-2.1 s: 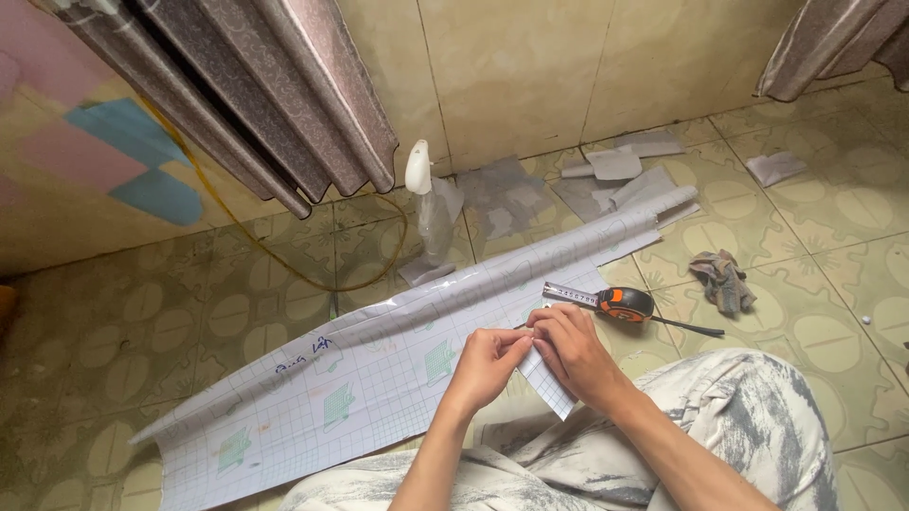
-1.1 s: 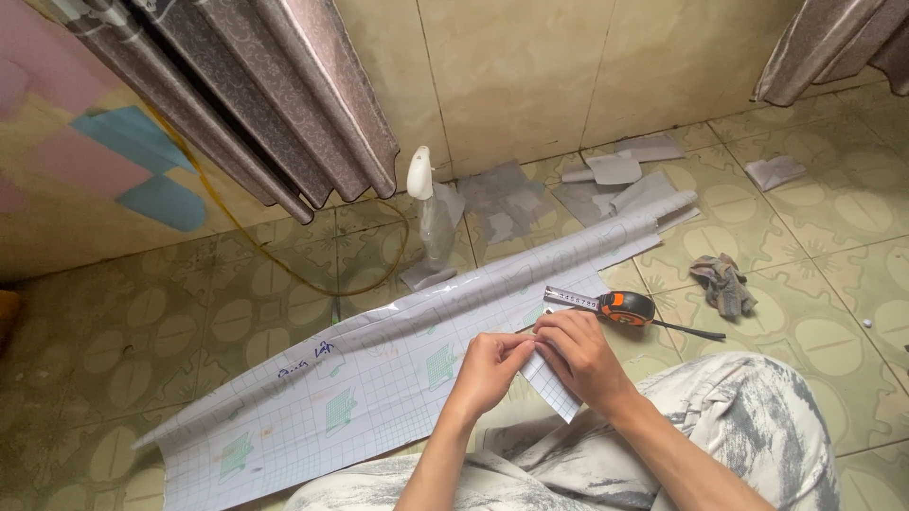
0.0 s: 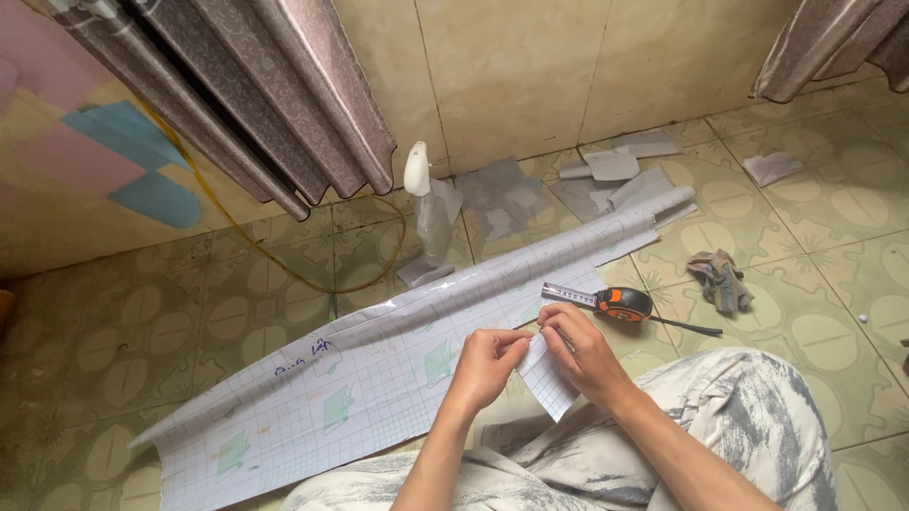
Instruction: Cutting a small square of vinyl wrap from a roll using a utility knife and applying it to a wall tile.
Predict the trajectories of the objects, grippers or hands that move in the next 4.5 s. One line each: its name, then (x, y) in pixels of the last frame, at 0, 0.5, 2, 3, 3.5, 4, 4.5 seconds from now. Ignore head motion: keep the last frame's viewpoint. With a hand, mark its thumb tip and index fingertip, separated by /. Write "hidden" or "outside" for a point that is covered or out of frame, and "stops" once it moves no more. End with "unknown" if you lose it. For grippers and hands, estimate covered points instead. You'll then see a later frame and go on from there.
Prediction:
right hand: (543, 329)/(545, 338) (548, 331)/(550, 307) (541, 339)/(536, 330) (539, 339)/(540, 336) (538, 343)/(540, 339) (541, 335)/(545, 342) (535, 343)/(544, 350)

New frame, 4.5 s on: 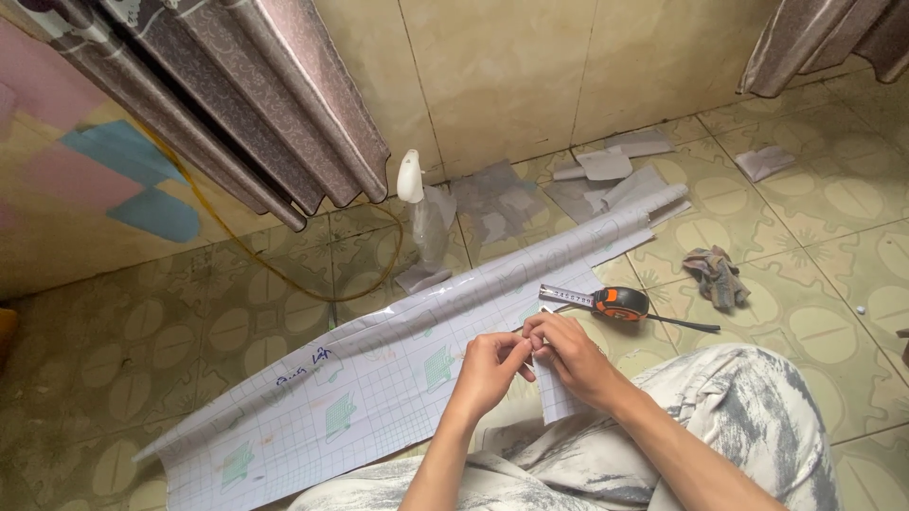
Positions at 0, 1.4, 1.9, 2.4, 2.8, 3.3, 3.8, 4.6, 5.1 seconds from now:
small tan vinyl square with grid backing: (554, 392) (543, 384) stops
right hand: (529, 344)/(538, 351) (523, 346)/(527, 342) (526, 346)/(532, 345) (529, 342)/(529, 340) stops

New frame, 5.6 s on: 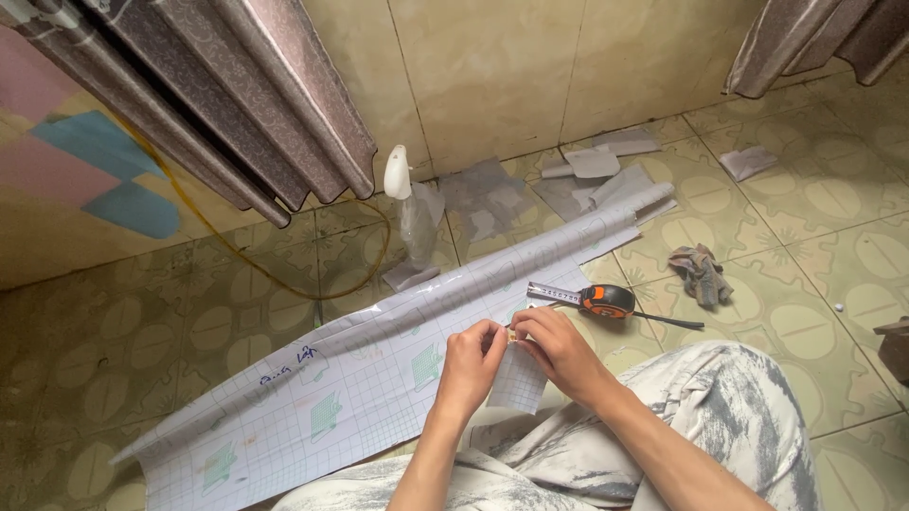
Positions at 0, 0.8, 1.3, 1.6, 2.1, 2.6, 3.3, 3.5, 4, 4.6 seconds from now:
small tan vinyl square with grid backing: (518, 380) (535, 375) (536, 368) (536, 354) (526, 349) stops
left hand: (500, 334)/(506, 346) (519, 341)/(518, 347) (524, 358)/(517, 346) (514, 333)/(530, 342) (519, 346)/(527, 351) (514, 345)/(513, 340) (519, 351)/(520, 348) (516, 350)/(519, 345) (517, 341)/(516, 339) (510, 338)/(518, 343)
right hand: (515, 337)/(519, 341) (520, 342)/(515, 352) (527, 337)/(517, 347) (529, 349)/(523, 339) (529, 352)/(522, 339) (527, 331)/(515, 338) (523, 337)/(526, 343) (530, 337)/(532, 344) (516, 349)/(520, 358) (521, 341)/(521, 342)

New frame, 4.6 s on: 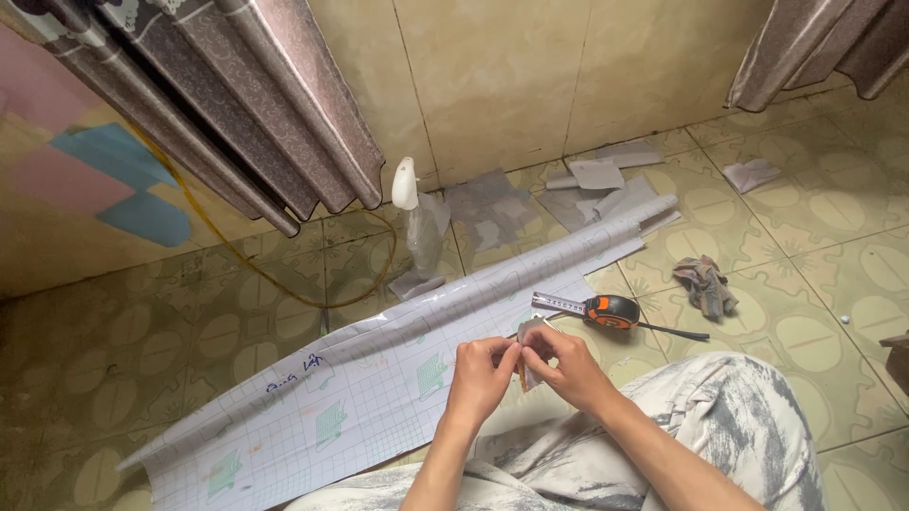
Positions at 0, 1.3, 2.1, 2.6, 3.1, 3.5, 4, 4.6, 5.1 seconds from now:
small tan vinyl square with grid backing: (530, 355) (532, 348) (536, 364) (535, 361) (536, 364) (536, 362) (543, 369) (547, 378) (598, 460)
left hand: (513, 348)/(521, 352) (519, 348)/(525, 353) (523, 348)/(527, 355) (519, 345)/(525, 356) (525, 345)/(530, 357) (520, 340)/(527, 353) (520, 335)/(522, 313) (517, 360)/(516, 356) (569, 445)/(572, 451)
right hand: (524, 350)/(524, 352) (526, 350)/(531, 348) (535, 343)/(534, 352) (527, 356)/(536, 364) (528, 349)/(535, 359) (540, 335)/(538, 344) (537, 329)/(530, 340) (536, 346)/(530, 357) (586, 399)/(557, 374)

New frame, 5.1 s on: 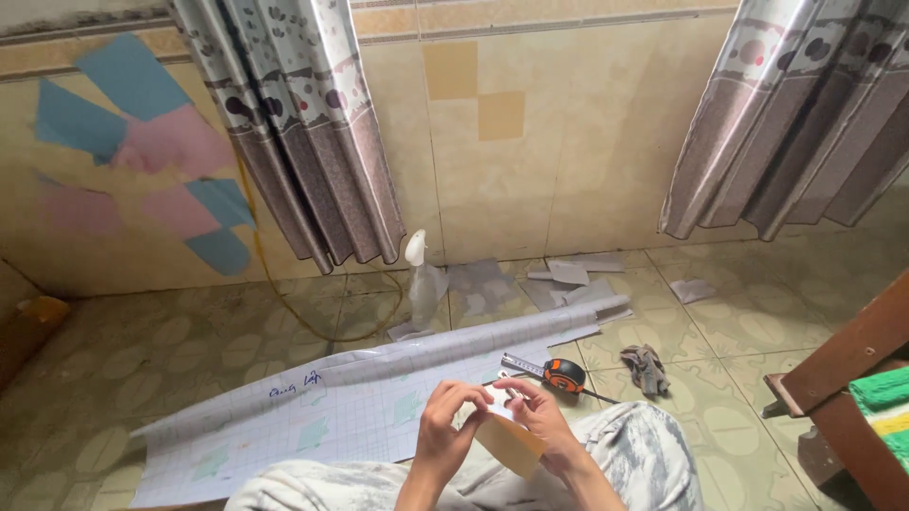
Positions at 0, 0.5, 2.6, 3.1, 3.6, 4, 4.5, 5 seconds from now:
small tan vinyl square with grid backing: (510, 441) (521, 486) (410, 323) (412, 323) (424, 331) (447, 344) (471, 266) (456, 250)
left hand: (487, 417)/(486, 413) (489, 432)/(484, 426) (385, 310)/(380, 306) (384, 311)/(383, 308) (397, 323)/(396, 315) (430, 332)/(430, 316) (448, 248)/(463, 231) (447, 257)/(453, 239)
right hand: (511, 400)/(496, 387) (527, 474)/(523, 444) (341, 117)/(366, 72) unknown

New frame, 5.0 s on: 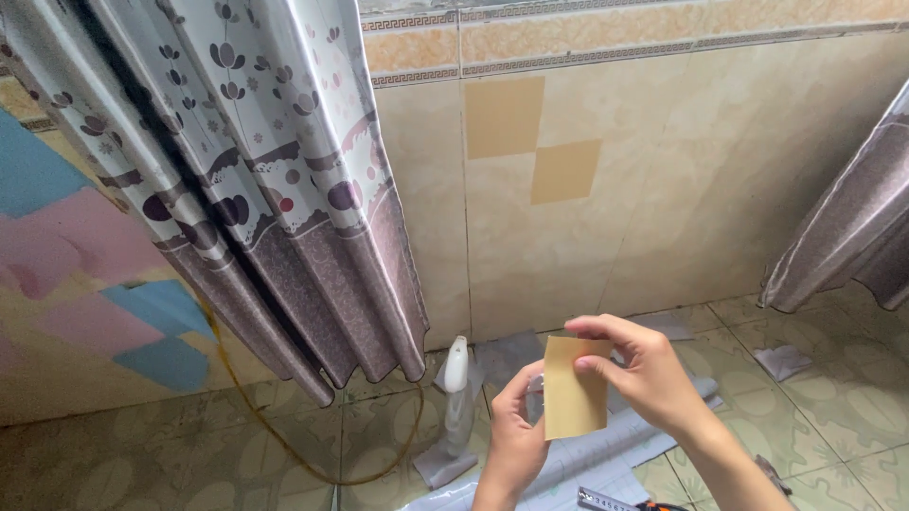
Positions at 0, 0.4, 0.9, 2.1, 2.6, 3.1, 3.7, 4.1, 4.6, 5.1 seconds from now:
small tan vinyl square with grid backing: (574, 386) (528, 342) (537, 351) (558, 398) (554, 400) (551, 389) (531, 327) (510, 250) (500, 240) (503, 236)
left hand: (563, 401)/(565, 367) (523, 380)/(529, 360) (554, 380)/(492, 339) (522, 374)/(541, 385) (513, 380)/(539, 387) (518, 379)/(533, 384) (507, 375)/(470, 339) (500, 383)/(504, 371) stops
right hand: (583, 365)/(574, 329) (528, 308)/(524, 304) (551, 341)/(544, 337) (603, 403)/(592, 380) (601, 412)/(600, 404) (580, 413)/(575, 392) (555, 309)/(546, 299) (528, 233)/(524, 239) (518, 223)/(514, 230) (521, 221)/(516, 230)

